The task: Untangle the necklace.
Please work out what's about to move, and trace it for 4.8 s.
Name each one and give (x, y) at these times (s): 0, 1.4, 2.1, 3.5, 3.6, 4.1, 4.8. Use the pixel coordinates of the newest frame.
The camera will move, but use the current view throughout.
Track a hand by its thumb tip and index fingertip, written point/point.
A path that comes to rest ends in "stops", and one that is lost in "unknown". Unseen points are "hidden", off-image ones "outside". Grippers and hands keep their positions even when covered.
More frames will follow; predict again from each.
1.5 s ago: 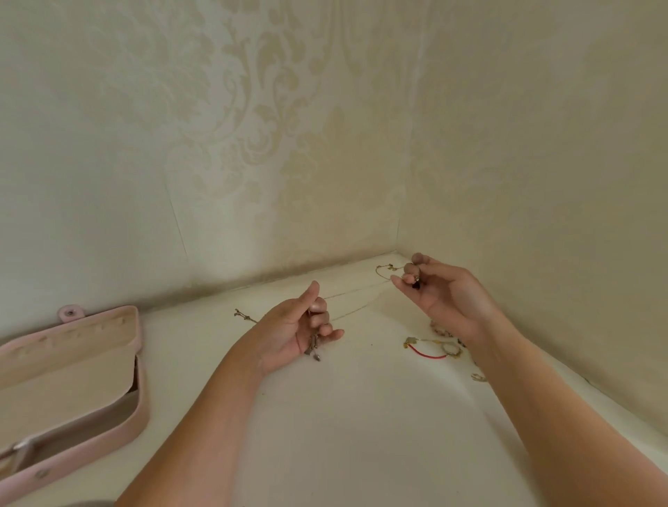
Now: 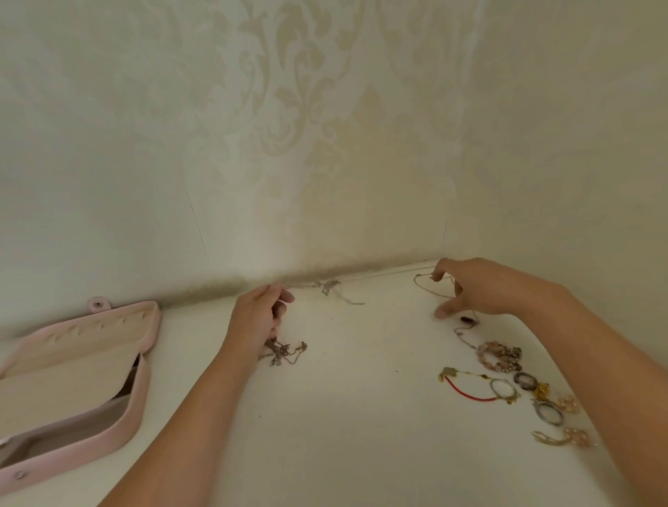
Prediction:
tangled bunch of necklaces: (282, 345) (310, 324) (312, 318) (310, 309) (312, 314) (311, 307) (312, 304)
left hand: (277, 286)/(291, 301) (305, 314)/(317, 308) (313, 304)/(317, 312) (319, 296)/(317, 309) (318, 292)/(319, 313) (313, 290)/(312, 308) (306, 301)/(304, 306)
right hand: (435, 317)/(433, 279) (319, 320)/(317, 318) (318, 310)/(318, 308) (317, 304)/(320, 304) (316, 306)/(320, 306) (316, 301)/(312, 299) (319, 297)/(331, 305)

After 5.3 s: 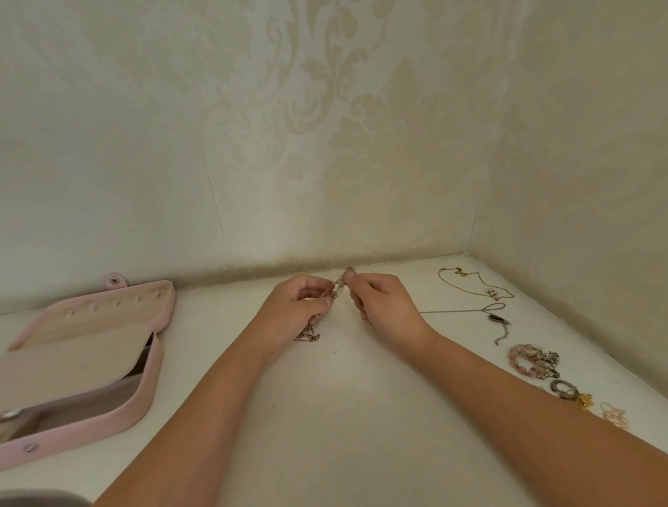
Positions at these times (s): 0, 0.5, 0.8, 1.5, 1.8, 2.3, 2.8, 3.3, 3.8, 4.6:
tangled bunch of necklaces: (335, 290) (342, 312) (327, 310) (298, 316) (285, 324) (321, 319) (350, 308) (353, 308) (347, 314) (348, 332)
left hand: (330, 301)/(337, 288) (347, 296)/(353, 303) (336, 287)/(339, 292) (296, 254)/(294, 264) (261, 250)/(260, 263) (315, 268)/(320, 285) (329, 276)/(338, 297) (338, 282)/(337, 294) (336, 295)/(339, 299) (352, 292)/(349, 299)
right hand: (344, 272)/(363, 304) (343, 284)/(369, 295) (344, 289)/(369, 291) (355, 267)/(372, 302) (362, 261)/(370, 287) (383, 276)/(390, 286) (342, 292)/(339, 291) (345, 282)/(343, 282) (339, 292)/(341, 292) (355, 268)/(356, 271)

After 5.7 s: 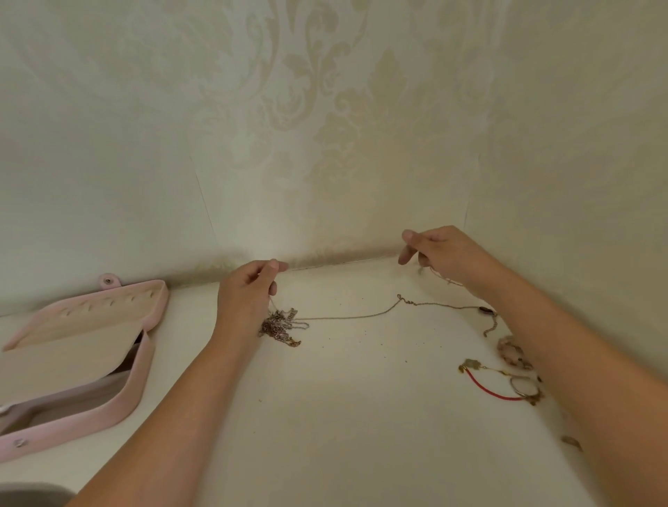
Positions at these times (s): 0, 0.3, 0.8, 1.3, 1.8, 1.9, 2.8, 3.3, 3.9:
silver necklace with round pendant: (344, 256) (406, 286) (350, 337) (382, 271) (390, 294) (391, 284) (378, 267) (388, 270) (405, 293)
left hand: (272, 260)/(287, 266) (265, 275)/(279, 281) (369, 288)/(377, 311) (317, 282)/(327, 284) (324, 293)/(331, 294) (324, 302)/(332, 294) (325, 289)/(335, 293) (341, 313)/(349, 309) (347, 321)/(354, 312)
right hand: (403, 228)/(399, 261) (397, 232)/(403, 265) (363, 256)/(383, 293) (461, 264)/(443, 266) (462, 267)/(450, 276) (466, 267)/(450, 269) (450, 217)/(441, 218) (456, 220)/(453, 209) (446, 231)/(435, 216)

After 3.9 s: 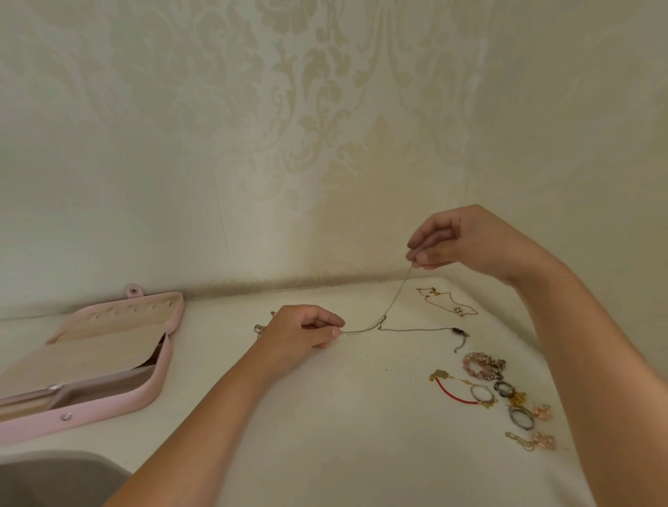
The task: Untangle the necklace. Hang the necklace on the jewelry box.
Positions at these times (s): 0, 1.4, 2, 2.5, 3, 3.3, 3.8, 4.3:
tangled bunch of necklaces: (261, 329) (261, 329) (261, 329) (261, 329) (261, 329) (261, 329) (261, 329) (287, 336)
silver necklace with round pendant: (386, 310) (374, 345) (333, 335) (311, 346) (198, 434) (207, 406) (216, 381) (213, 389)
left hand: (339, 332)/(344, 325) (346, 252)/(356, 265) (353, 246)/(365, 252) (315, 233)/(321, 232) (194, 323)/(199, 322) (201, 326)/(201, 333) (217, 334)/(215, 335) (272, 315)/(267, 310)
right hand: (419, 261)/(411, 249) (367, 271)/(354, 263) (369, 251)/(359, 251) (354, 272)/(345, 275) (300, 375)/(294, 385) (268, 389)/(261, 398) (302, 353)/(290, 353) (321, 340)/(310, 326)

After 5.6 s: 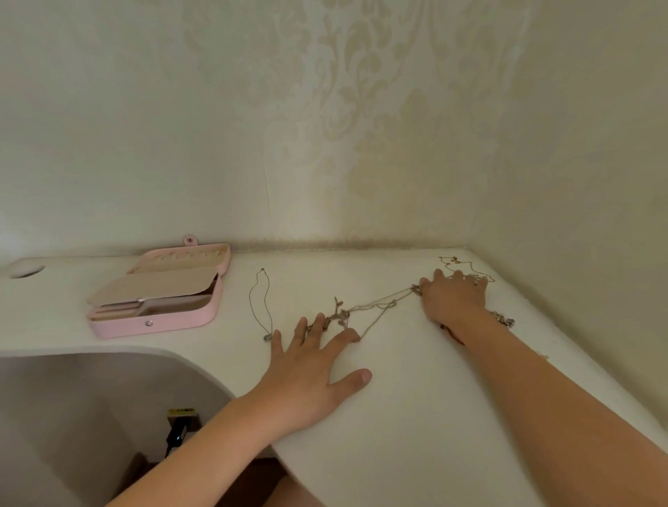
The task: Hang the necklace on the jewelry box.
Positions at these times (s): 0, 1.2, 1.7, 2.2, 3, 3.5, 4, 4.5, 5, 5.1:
tangled bunch of necklaces: (350, 314) (359, 359) (382, 341) (404, 342) (377, 366) (385, 353) (363, 359) hidden hidden hidden
rose-gold charm necklace: hidden hidden hidden hidden hidden hidden hidden (318, 380) (315, 374) (323, 366)
silver chain necklace: hidden hidden hidden hidden hidden hidden hidden (502, 310) (473, 314) (473, 314)
red cord bracelet: (452, 333) hidden hidden hidden (524, 329) stops
left hand: (368, 369)/(362, 335) (315, 373)/(335, 351) (335, 433)/(345, 366) (300, 491)/(312, 427) outside/(329, 412) (242, 469)/(271, 405) (335, 419)/(323, 342) (314, 487)/(333, 395) (290, 413)/(303, 350) (285, 411)/(289, 341)
right hand: (429, 281)/(443, 277) (390, 300)/(390, 272) (410, 306)/(411, 287) (460, 292)/(464, 284) (423, 297)/(429, 279) (458, 290)/(469, 275) (362, 324)/(364, 294) (423, 300)/(428, 280) (361, 380)/(336, 385) (386, 368)/(366, 369)

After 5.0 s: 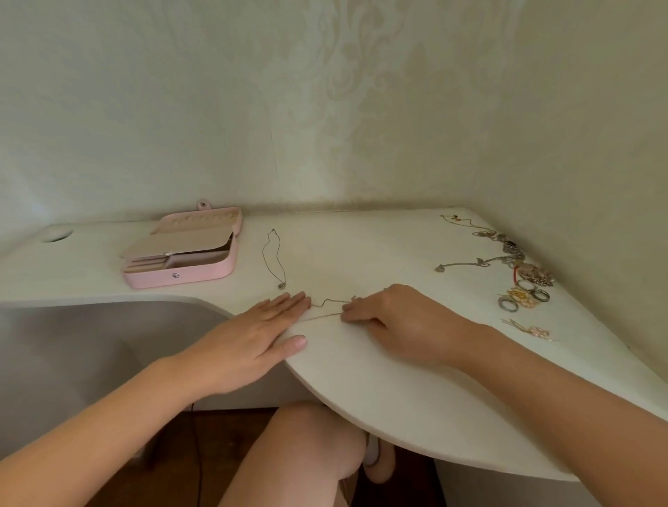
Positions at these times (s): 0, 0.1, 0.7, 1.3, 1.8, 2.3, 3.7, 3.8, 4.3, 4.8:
rose-gold charm necklace: (326, 309) (333, 304) (346, 304) (339, 272) (332, 258) (328, 238) stops
silver chain necklace: (470, 263) (470, 263) (470, 263) (470, 263) (470, 263) (470, 263) (393, 282) (389, 284) (377, 285) (373, 266)
left hand: (306, 338)/(315, 291) (301, 337)/(302, 285) (301, 359)/(313, 306) (308, 339)/(316, 290) (296, 261)/(312, 243) (303, 273)/(322, 249) (335, 339)/(332, 283) (315, 346)/(328, 288) (326, 347)/(330, 295) (346, 317)/(342, 275)
right hand: (365, 315)/(344, 321) (388, 305)/(370, 308) (409, 302)/(399, 292) (387, 238)/(376, 236) (349, 223)/(334, 217) (410, 218)/(392, 215) (474, 268)/(487, 250) (477, 266)/(488, 250) (453, 276)/(436, 273) (426, 246)/(413, 238)

